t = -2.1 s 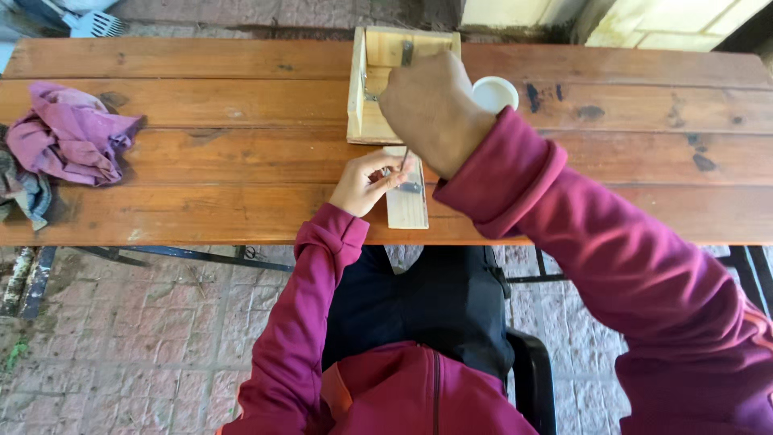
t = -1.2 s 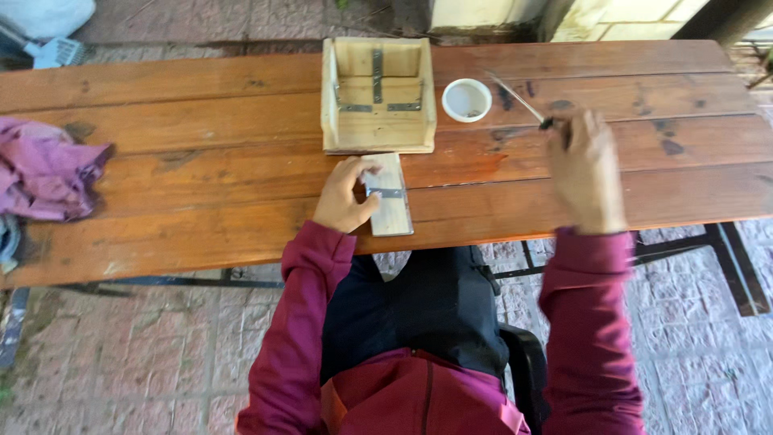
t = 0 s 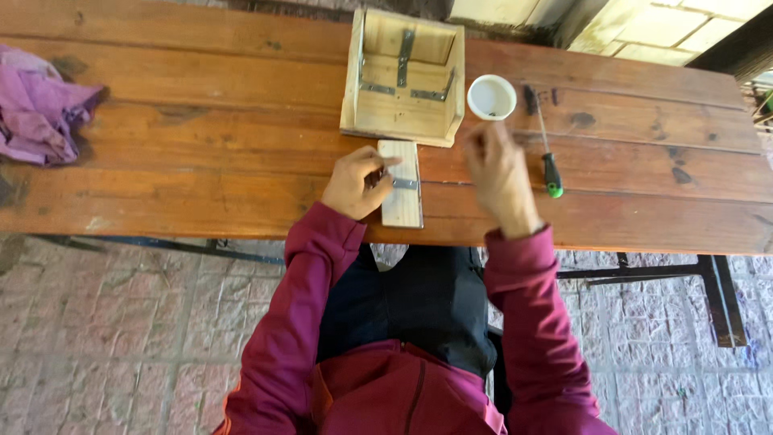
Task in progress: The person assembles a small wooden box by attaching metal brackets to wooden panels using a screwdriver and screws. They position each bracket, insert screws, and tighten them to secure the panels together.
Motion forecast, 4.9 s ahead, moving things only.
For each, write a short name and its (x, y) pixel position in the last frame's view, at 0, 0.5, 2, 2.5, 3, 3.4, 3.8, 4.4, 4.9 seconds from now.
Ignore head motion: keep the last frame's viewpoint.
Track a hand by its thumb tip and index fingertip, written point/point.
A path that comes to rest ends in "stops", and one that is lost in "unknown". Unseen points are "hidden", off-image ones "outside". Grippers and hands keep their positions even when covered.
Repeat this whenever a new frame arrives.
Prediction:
screwdriver with green and black handle: (545, 145) (545, 145) (545, 145) (545, 145) (545, 145) (545, 145) (545, 145) (507, 178) (448, 156)
left hand: (391, 178)/(393, 176) (392, 178)/(400, 155) (391, 179)/(400, 155) (390, 178)/(399, 154) (389, 184)/(401, 151) (380, 184)/(399, 150) (377, 175)/(395, 142) (386, 184)/(404, 159) (416, 185)/(425, 172)
right hand: (470, 146)/(470, 142) (417, 180)/(413, 178) (406, 185)/(414, 180) (411, 188)/(414, 176) (403, 176)/(424, 186) (406, 179)/(427, 191) (530, 165)/(576, 160) (522, 193)/(530, 176) (473, 145)/(452, 147)

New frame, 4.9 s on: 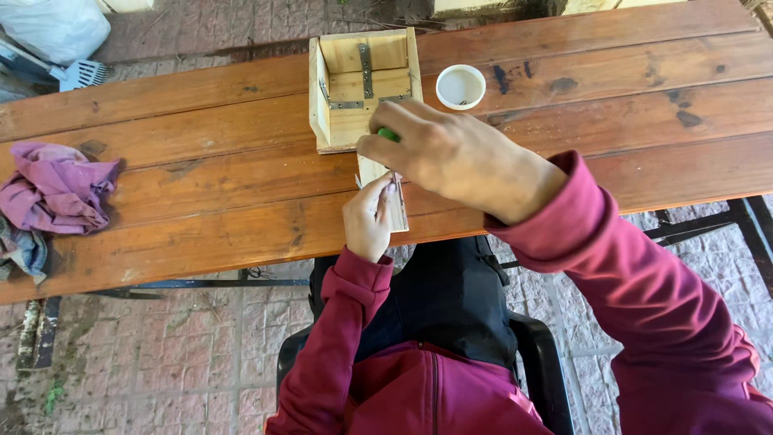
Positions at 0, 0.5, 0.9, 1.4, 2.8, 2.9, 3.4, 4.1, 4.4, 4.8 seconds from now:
screwdriver with green and black handle: (390, 155) (380, 148) (382, 154) (391, 158) hidden hidden hidden hidden hidden (558, 128)
left hand: (388, 187)/(394, 173) (385, 181)/(391, 176) (387, 177)/(393, 171) (390, 179)/(397, 172) (397, 168)/(401, 164) (393, 167)/(399, 163) (391, 182)/(399, 174) (393, 176)/(399, 170) (411, 181)/(385, 151) (338, 205)/(328, 184)
right hand: (403, 140)/(376, 147) (390, 140)/(360, 144) (368, 140)/(350, 136) (399, 110)/(409, 130) (380, 120)/(389, 119) (370, 117)/(376, 126) (368, 127)/(370, 141) (361, 117)/(368, 131) (450, 142)/(470, 152) (562, 155)/(566, 128)

